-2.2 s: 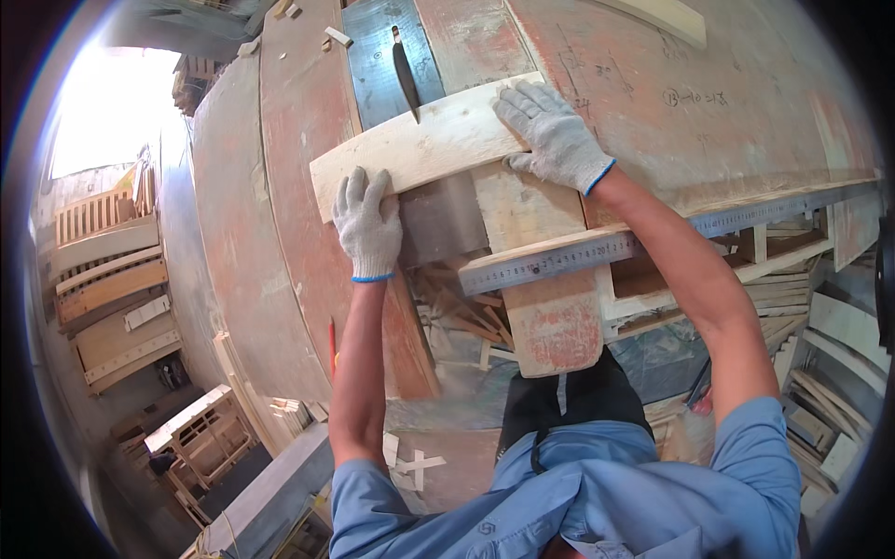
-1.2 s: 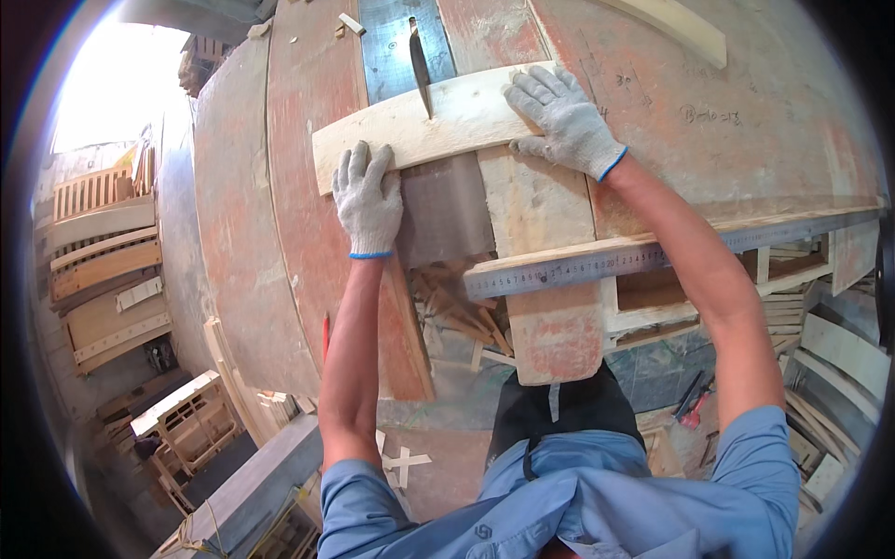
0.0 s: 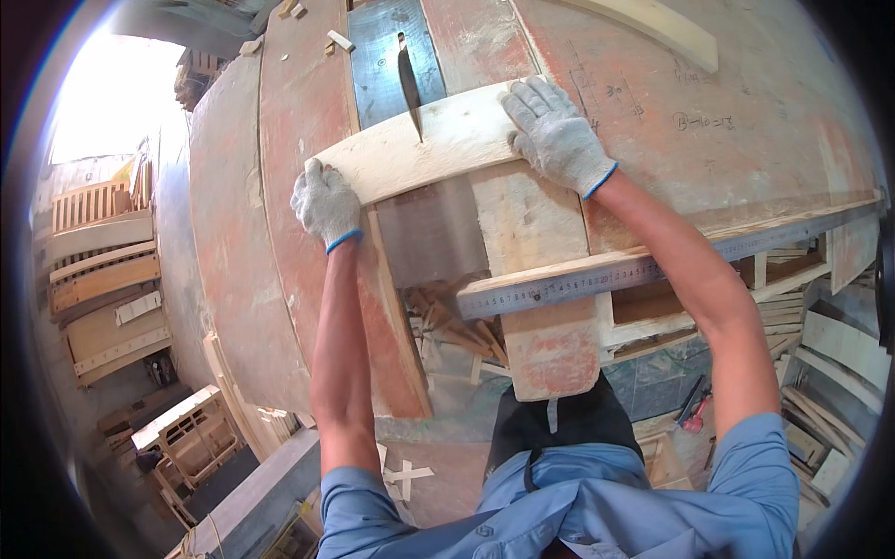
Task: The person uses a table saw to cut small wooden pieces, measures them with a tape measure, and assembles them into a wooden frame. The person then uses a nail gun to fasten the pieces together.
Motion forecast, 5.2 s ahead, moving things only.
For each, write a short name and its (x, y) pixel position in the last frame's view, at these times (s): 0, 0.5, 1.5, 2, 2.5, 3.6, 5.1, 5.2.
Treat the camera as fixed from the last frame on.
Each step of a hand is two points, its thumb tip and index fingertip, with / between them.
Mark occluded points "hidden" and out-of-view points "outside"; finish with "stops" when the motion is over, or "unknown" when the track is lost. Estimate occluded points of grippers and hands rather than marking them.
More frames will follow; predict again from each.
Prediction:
pale wooden board: (422, 143) (424, 143) (426, 152) (423, 137) (423, 133) (410, 110) (368, 139) (366, 141)
left hand: (328, 172)/(318, 163) (327, 172)/(320, 164) (326, 176)/(321, 173) (326, 161)/(320, 161) (326, 156)/(321, 157) (322, 134)/(314, 136) (330, 146)/(318, 142) (328, 150)/(315, 148)
right hand: (510, 135)/(507, 97) (512, 127)/(508, 95) (516, 134)/(512, 104) (507, 115)/(507, 88) (502, 109)/(505, 82) (497, 78)/(500, 57) stops

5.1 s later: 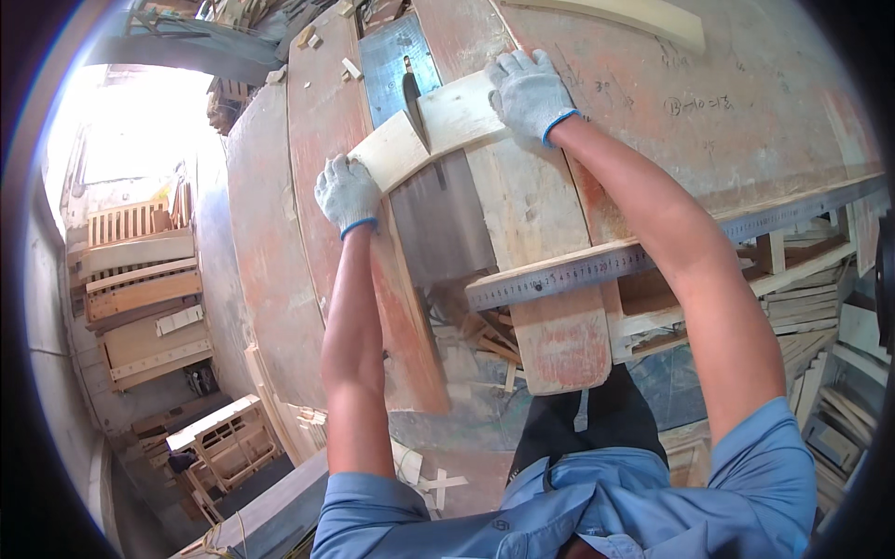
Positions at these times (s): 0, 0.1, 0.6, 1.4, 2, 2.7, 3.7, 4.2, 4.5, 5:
pale wooden board: (389, 154) (388, 156) (396, 176) (395, 234) (400, 189) (397, 156) (408, 181) (421, 229) (477, 195) (504, 183)
short wooden block: (461, 112) (460, 113) (471, 130) (498, 198) (514, 154) (506, 128) (668, 83) (661, 81) stops
sliding saw sled with ruler fence: (548, 278) (547, 277) (551, 277) (559, 271) (564, 273) (560, 278) (566, 279) (558, 275) stops
left hand: (355, 162)/(344, 159) (353, 166)/(342, 165) (360, 188)/(350, 187) (381, 251)/(356, 248) (398, 238)/(373, 197) (381, 199)/(373, 157) (370, 179)/(365, 171) (400, 278)/(382, 267) (447, 252)/(433, 234) (466, 243)/(457, 226)
right hand: (492, 91)/(493, 69) (492, 92)/(492, 70) (501, 113)/(503, 91) (521, 179)/(551, 167) (531, 119)/(560, 128) (519, 91)/(547, 98) (717, 116)/(728, 112) (478, 258)/(491, 237) (543, 209)/(557, 194) (560, 221)/(573, 206)

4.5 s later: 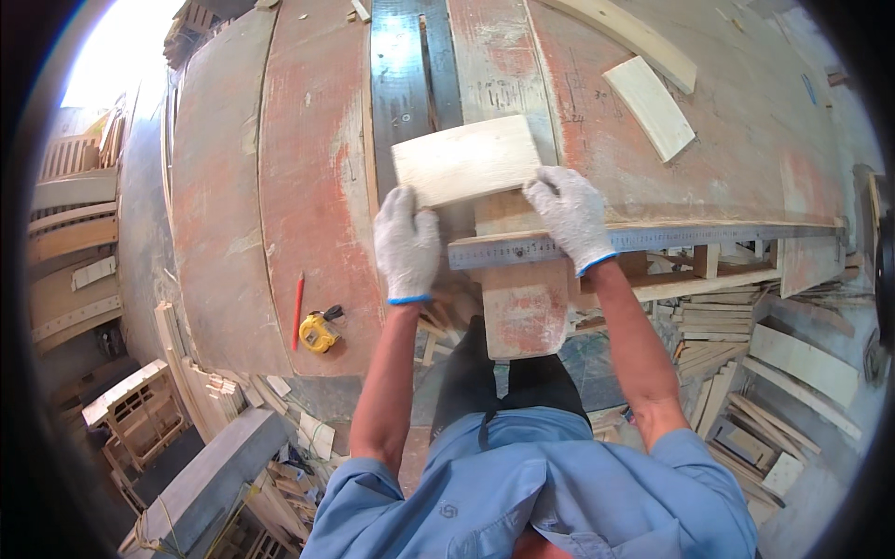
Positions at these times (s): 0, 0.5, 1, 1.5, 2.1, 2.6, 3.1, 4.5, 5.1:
pale wooden board: (466, 161) (490, 156) (483, 154) (489, 151) (475, 154) (469, 151) (468, 150) (465, 104) (464, 86)
left hand: (422, 211)/(408, 191) (443, 205)/(434, 187) (435, 203)/(428, 187) (459, 211)/(448, 185) (490, 178)/(511, 192) (483, 175)/(511, 191) (479, 175)/(507, 190) (471, 127)/(504, 136) (463, 105)/(495, 114)
right hand: (528, 186)/(539, 176) (536, 201)/(547, 190) (538, 195)/(554, 185) (539, 193)/(557, 151) (519, 184)/(514, 130) (516, 181)/(508, 123) (514, 180)/(507, 122) (513, 133)/(504, 78) (507, 100)/(497, 63)

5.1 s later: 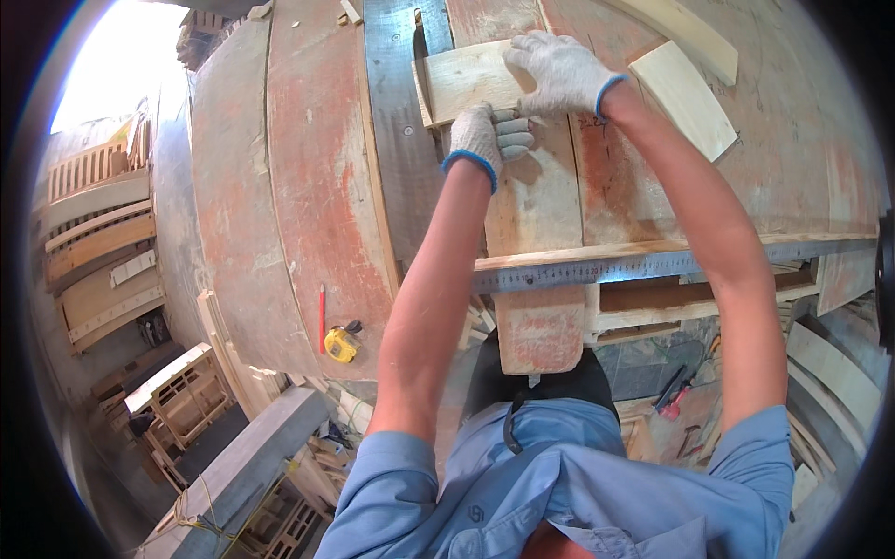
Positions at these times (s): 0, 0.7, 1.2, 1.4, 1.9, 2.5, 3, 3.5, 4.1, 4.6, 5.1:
pale wooden board: (478, 80) (569, 140) (542, 174) (546, 180) (546, 180) (546, 180) (546, 180) (546, 180) (574, 168) (621, 185) (615, 219)
yellow tape measure: (341, 344) (341, 344) (349, 328) (350, 341) (572, 344) (664, 335) (714, 356) (661, 189) (657, 207) (685, 324) (681, 382)
left hand: (478, 103)/(513, 111) (493, 199)/(495, 185) (362, 342)/(348, 317) (358, 341)/(343, 322) (546, 324)/(559, 302) (647, 316)/(637, 317) (649, 261)/(646, 268) (522, 237)/(518, 228) (570, 194)/(571, 210) (609, 257)/(601, 260) (596, 268)/(597, 280)
right hand: (525, 96)/(511, 54) (594, 119)/(612, 133) (589, 136)/(597, 117) (530, 278)/(534, 240) (547, 348)/(574, 309) (642, 345)/(656, 290) (685, 372)/(679, 338) (640, 199)/(633, 170) (634, 207)/(636, 179) (654, 313)/(653, 282) (648, 363)/(656, 322)

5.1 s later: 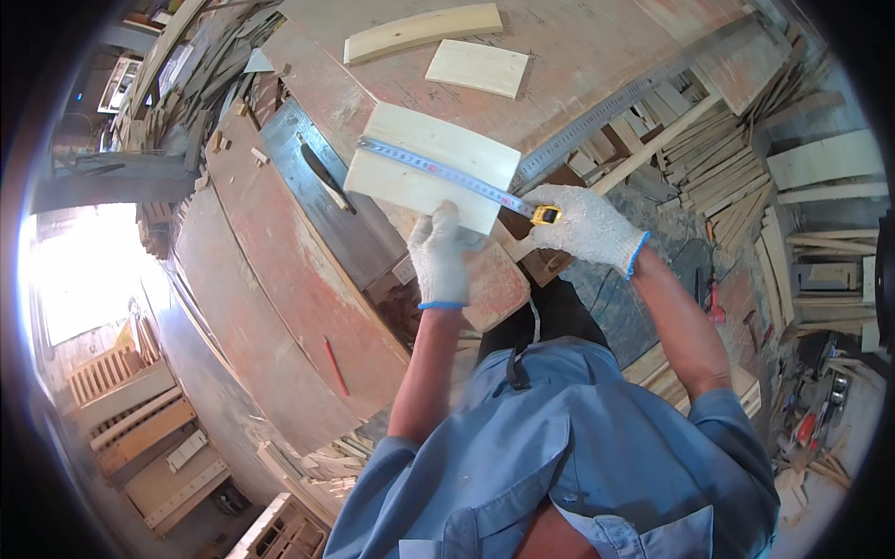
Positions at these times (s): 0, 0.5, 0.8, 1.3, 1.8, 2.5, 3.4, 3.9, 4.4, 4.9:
pale wooden board: (432, 166) (424, 169) (402, 176) (471, 186) (435, 180) (422, 183) (406, 228) (370, 234) (368, 233) (372, 226)
yellow tape measure: (547, 215) (562, 210) (573, 212) (527, 185) (554, 218) (568, 221) (546, 76) stops
left hand: (445, 200)/(462, 210) (430, 201)/(442, 196) (413, 205)/(423, 200) (486, 239)/(484, 232) (449, 215)/(462, 220) (428, 209)/(441, 204) (391, 254)/(401, 250) (362, 256)/(372, 256) (390, 281)/(363, 259) (383, 276)/(368, 254)
right hand: (536, 233)/(527, 206) (554, 231)/(545, 203) (565, 230)/(557, 204) (518, 201)/(502, 187) (542, 236)/(537, 212) (557, 239)/(552, 218) (439, 191)/(445, 188) (404, 242)/(407, 228) (405, 231)/(419, 222) (408, 223)/(417, 218)

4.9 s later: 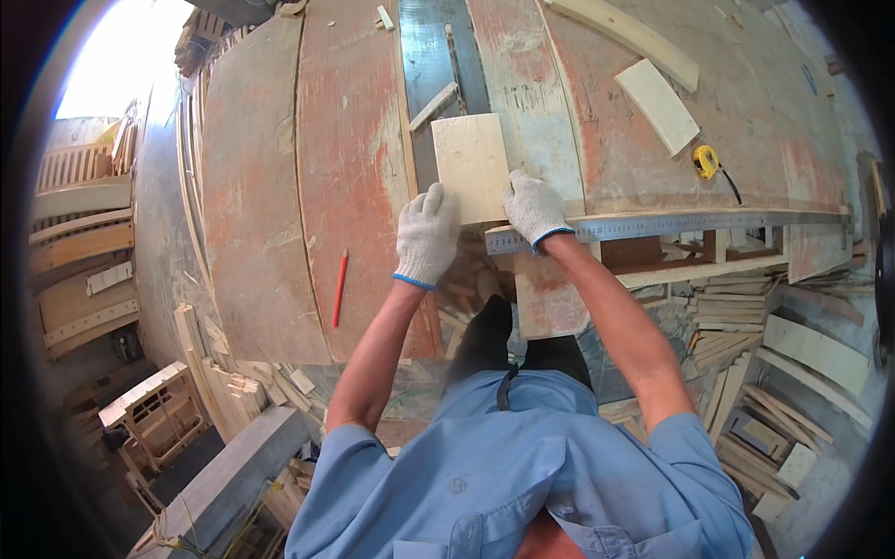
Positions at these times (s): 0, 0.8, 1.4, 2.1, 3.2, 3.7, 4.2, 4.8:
pale wooden board: (471, 168) (471, 144) (468, 131) (461, 91) hidden hidden hidden hidden
short wooden block: (657, 106) (657, 106) (657, 106) (657, 106) (657, 106) (657, 106) (645, 103) (584, 142)
narrow wooden strip: hidden hidden hidden hidden (448, 153) (506, 140) (657, 25) (663, 25)
narrow wooden strip: hidden hidden hidden hidden (488, 165) (538, 161) (665, 54) (672, 55)
left hand: (450, 225)/(452, 194) (454, 202)/(451, 172) (447, 185)/(445, 158) (440, 139)/(440, 117) (449, 190)/(447, 193) (518, 221)/(518, 224) (618, 154)/(620, 152) (553, 177)/(550, 176)
right hand: (506, 189)/(515, 188) (504, 156)/(513, 157) (500, 145)/(510, 143) (492, 103)/(501, 103) (495, 182)/(513, 183) (546, 174)/(533, 170) (663, 86)/(670, 85) (600, 157)/(605, 162)

